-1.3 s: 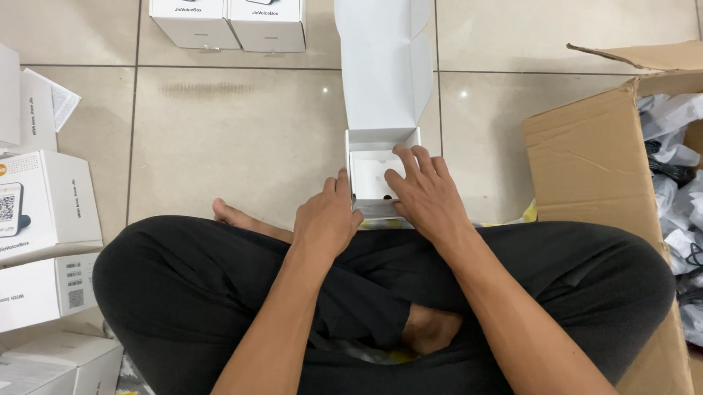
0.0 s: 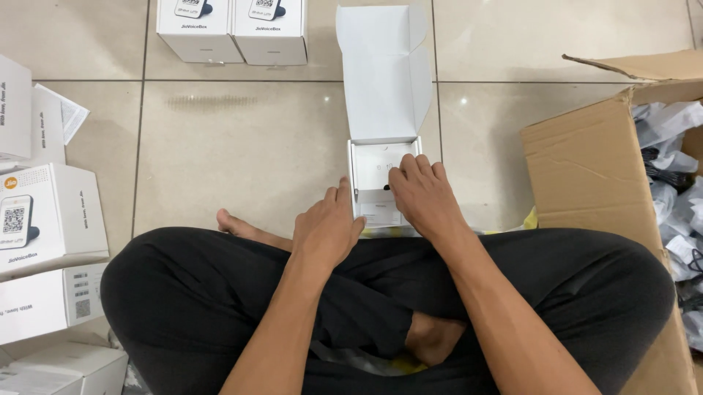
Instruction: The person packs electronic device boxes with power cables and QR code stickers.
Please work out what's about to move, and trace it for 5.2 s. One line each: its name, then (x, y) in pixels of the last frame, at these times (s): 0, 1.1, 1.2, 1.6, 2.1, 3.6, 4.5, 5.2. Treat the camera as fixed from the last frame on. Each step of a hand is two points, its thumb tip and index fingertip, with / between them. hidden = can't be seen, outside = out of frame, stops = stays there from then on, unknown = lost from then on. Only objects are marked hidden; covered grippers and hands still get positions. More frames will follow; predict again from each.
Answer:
QR code sticker card: hidden hidden hidden outside outside (436, 224) (389, 193) (384, 194)
left hand: (360, 221)/(341, 179) outside outside outside outside (391, 233)/(367, 188) (391, 236)/(367, 195) (346, 114)/(328, 105)
right hand: (402, 185)/(402, 183) outside outside outside outside (452, 225)/(446, 189) (406, 219)/(410, 187) (444, 118)/(434, 110)

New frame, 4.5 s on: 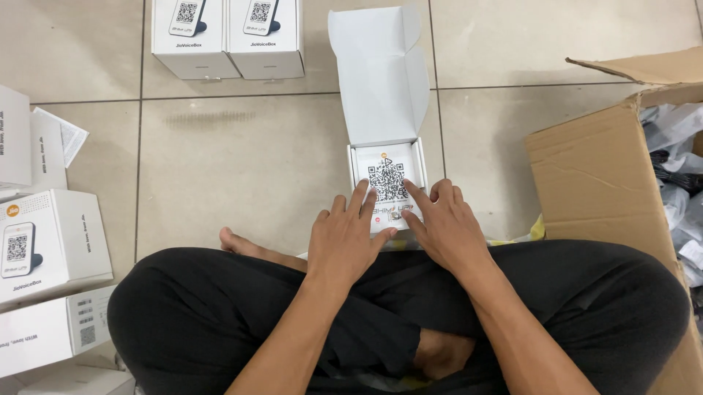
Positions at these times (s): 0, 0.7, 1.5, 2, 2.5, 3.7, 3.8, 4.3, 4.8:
white JioVoiceBox device box: (387, 178) (387, 178) (389, 179) (401, 192) (389, 160) (394, 135) (395, 136) (385, 142) (388, 135)
left hand: (392, 232)/(367, 193) (342, 115)/(326, 108) (331, 119)/(346, 131) (388, 199)/(360, 157) (376, 188)/(339, 170) (363, 157)/(344, 154) (360, 150)/(344, 149) (350, 189)/(348, 144) (340, 186)/(359, 135)
right hand: (406, 215)/(409, 183) (437, 115)/(429, 107) (462, 118)/(424, 126) (428, 173)/(418, 143) (399, 187)/(434, 162) (435, 147)/(435, 146) (443, 137)/(438, 153) (406, 190)/(422, 134) (410, 187)/(407, 133)

